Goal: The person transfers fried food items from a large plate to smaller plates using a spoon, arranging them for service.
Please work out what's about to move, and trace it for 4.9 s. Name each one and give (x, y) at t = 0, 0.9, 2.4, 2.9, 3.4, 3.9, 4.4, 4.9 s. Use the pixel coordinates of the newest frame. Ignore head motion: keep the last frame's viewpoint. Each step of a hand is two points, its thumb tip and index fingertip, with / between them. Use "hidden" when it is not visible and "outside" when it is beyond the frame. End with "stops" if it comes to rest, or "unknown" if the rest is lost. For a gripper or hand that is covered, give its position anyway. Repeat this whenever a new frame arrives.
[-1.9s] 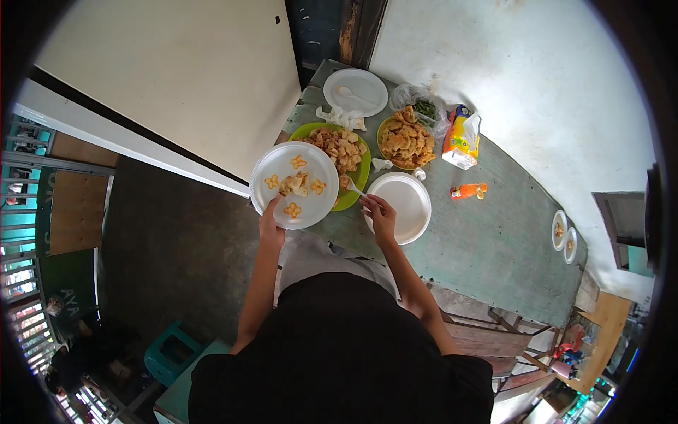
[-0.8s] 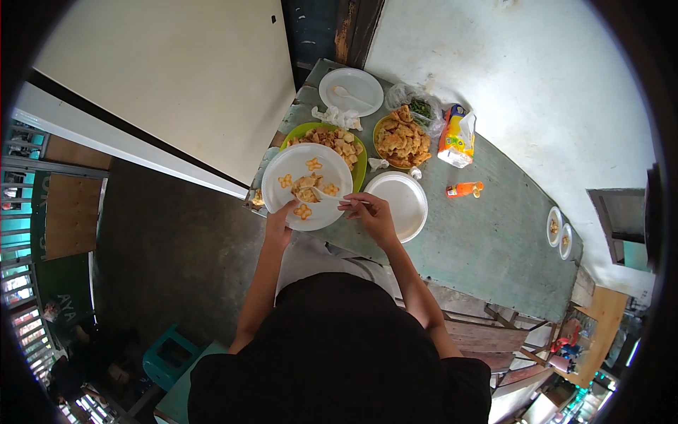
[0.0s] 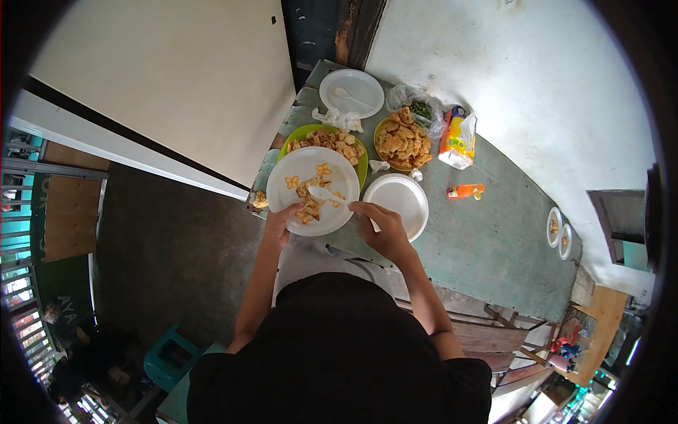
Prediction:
white plate with orange sauce flowers: (312, 192) (337, 180) (348, 186) (349, 190) (347, 190) (352, 192) stops
white plastic spoon: (335, 199) (409, 218) (413, 227) (420, 215) (420, 218) (414, 220) stops
spoonful of fried food: (309, 209) (338, 198) (350, 191) stops
left hand: (302, 206)/(296, 192) (326, 197)/(320, 184) (337, 202)/(329, 185) (338, 204)/(331, 187) (335, 202)/(328, 187) (339, 200)/(334, 186) stops
right hand: (363, 216)/(354, 206) (355, 211)/(357, 208) (365, 203)/(372, 194) (371, 197)/(374, 184) (359, 206)/(377, 173) (351, 209)/(366, 182) (361, 194)/(373, 181) (360, 200)/(368, 181)

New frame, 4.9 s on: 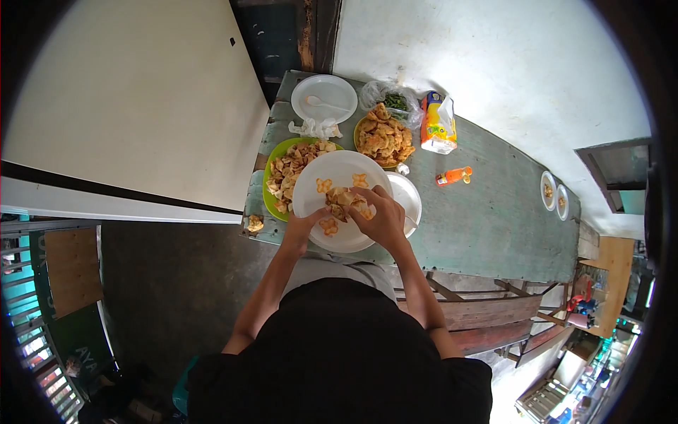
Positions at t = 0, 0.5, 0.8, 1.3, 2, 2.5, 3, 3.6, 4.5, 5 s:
white plate with orange sauce flowers: (342, 201) (349, 201) (367, 212) (404, 236) (487, 258) (499, 245) (521, 229) (533, 197) (533, 179) (533, 179)
white plastic spoon: (408, 220) (410, 238) (411, 247) (431, 276) (503, 282) (511, 271) (533, 257) (542, 234) (542, 214) (543, 217)
spoonful of fried food: (340, 207) (348, 207) (364, 216) (402, 239) (487, 259) (498, 247) (520, 231) (533, 199) (532, 180) (533, 180)
left hand: (329, 210)/(323, 198) (316, 193)/(324, 191) (321, 177)/(344, 181) (383, 186)/(394, 201) (473, 238)/(468, 238) (488, 232)/(483, 228) (510, 226)/(505, 224) (528, 195)/(521, 194) (526, 176)/(521, 176) (526, 175)/(520, 173)
right hand: (350, 210)/(355, 190) (409, 190)/(411, 188) (419, 205)/(406, 209) (451, 238)/(435, 239) (514, 259)/(503, 260) (521, 251)/(511, 254) (536, 236)/(531, 239) (542, 215)/(538, 215) (543, 196)/(539, 197) (542, 198)/(539, 198)

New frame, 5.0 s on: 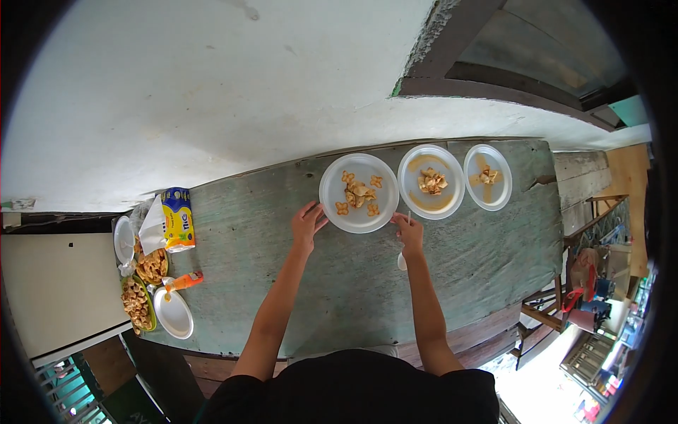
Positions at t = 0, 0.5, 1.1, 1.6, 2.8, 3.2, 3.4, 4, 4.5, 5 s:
white plastic spoon: (405, 248) (396, 290) (337, 347) (275, 351) (194, 336) (178, 305) (179, 298) (193, 335) (207, 357) (244, 357)
empty white plate: (174, 313) (174, 313) (174, 313) (174, 313) (176, 313) (174, 314) (172, 315) (156, 316) (170, 317) (231, 330)
small crumpled white tissue: (168, 282) (168, 282) (168, 282) (168, 282) (168, 282) (169, 281) (173, 281) (196, 318) (212, 337) (239, 329)
left hand: (318, 206)/(316, 203) (279, 283)/(281, 281) (222, 332)/(227, 329) (175, 350)/(182, 353) (154, 307)/(152, 303) (153, 307)/(149, 303) (152, 307)/(147, 303) (140, 312)/(137, 310) (148, 319)/(148, 312) (203, 332)/(201, 322)
right hand: (395, 214)/(394, 214) (385, 256)/(381, 259) (322, 317)/(323, 323) (256, 337)/(260, 336) (177, 322)/(183, 319) (161, 289)/(164, 283) (161, 286)/(165, 282) (187, 325)/(190, 324) (199, 346)/(206, 346) (228, 334)/(230, 332)

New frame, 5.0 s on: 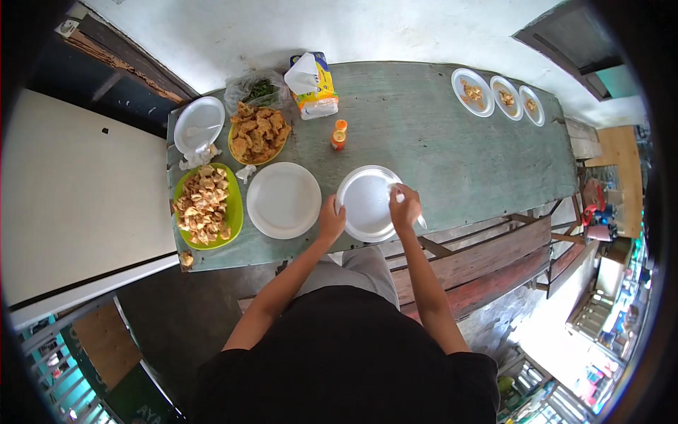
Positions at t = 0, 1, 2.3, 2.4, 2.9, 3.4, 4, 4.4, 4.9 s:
white plastic spoon: (415, 213) (380, 194) (393, 192) (398, 178) (426, 208) (417, 192) (412, 205) (400, 199) (408, 216)
small crumpled white tissue: (395, 191) (348, 200) (360, 203) (364, 181) (396, 198) (388, 183) (383, 197) (371, 192) (376, 225)
right hand: (396, 189)/(398, 186) (358, 200)/(349, 194) (371, 209)/(362, 206) (373, 193)/(364, 186) (403, 203)/(398, 198) (392, 191)/(386, 186) (389, 205)/(382, 201) (377, 203)/(370, 199) (386, 229)/(379, 230)

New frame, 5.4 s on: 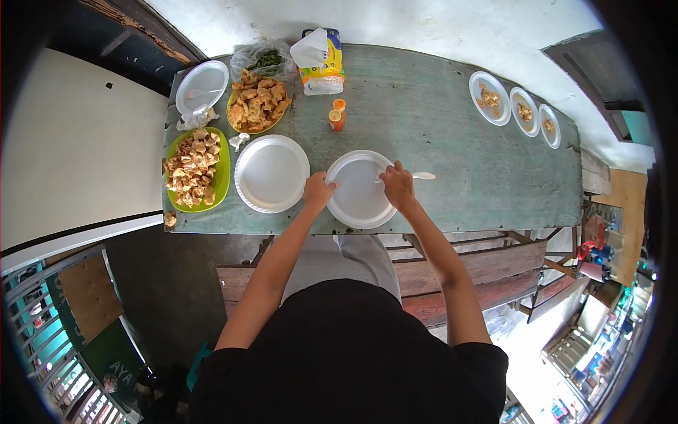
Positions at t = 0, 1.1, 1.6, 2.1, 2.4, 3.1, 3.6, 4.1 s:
white plastic spoon: (411, 176) (418, 210) (415, 206) (389, 234) (449, 230) (403, 219) (419, 216) (421, 185)
empty white plate: (362, 189) (364, 189) (364, 189) (364, 189) (378, 195) (274, 216) (277, 204) (263, 198)
small crumpled white tissue: (381, 172) (392, 189) (390, 191) (363, 212) (450, 195) (388, 207) (398, 195) (397, 168)
left hand: (338, 186)/(328, 181) (338, 185)/(328, 182) (338, 185)/(327, 183) (339, 186)/(327, 184) (343, 186)/(328, 187) (280, 183)/(305, 164) (273, 194)/(307, 181) (264, 189)/(302, 177)
right hand: (389, 181)/(382, 180) (395, 196)/(391, 186) (392, 202)/(392, 200) (369, 215)/(366, 210) (459, 199)/(450, 196) (389, 206)/(389, 204) (396, 198)/(399, 191) (397, 179)/(394, 174)

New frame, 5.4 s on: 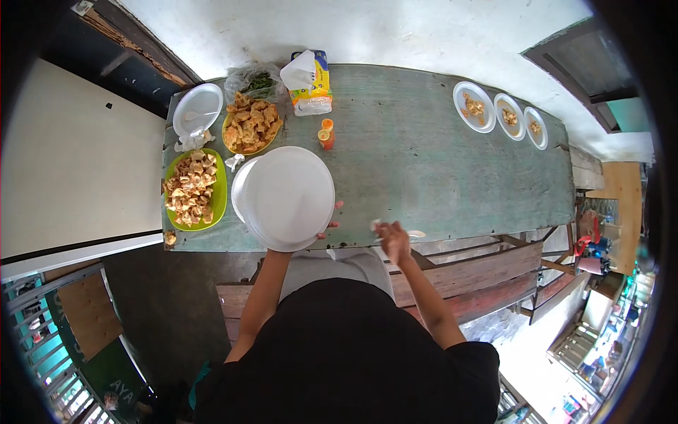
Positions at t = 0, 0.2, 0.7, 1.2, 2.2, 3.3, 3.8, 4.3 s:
white plastic spoon: (404, 234) (414, 230) (388, 220) (375, 204) (356, 209) (413, 164) (349, 169) (395, 186)
empty white plate: (288, 199) (298, 193) (311, 191) (320, 186) hidden hidden hidden hidden
small crumpled white tissue: (376, 225) (400, 207) (368, 197) (332, 185) (308, 205) (382, 157) (370, 159) (358, 160)
left hand: (284, 192)/(323, 188) (290, 190)/(330, 187) (302, 189)/(342, 187) (350, 227)/(338, 186) unknown
right hand: (386, 233)/(380, 226) (397, 220)/(395, 210) (376, 197)/(370, 201) (341, 195)/(342, 184) (332, 210)/(316, 193) (389, 162)/(385, 154) (310, 197)/(303, 193) (361, 187)/(352, 163)

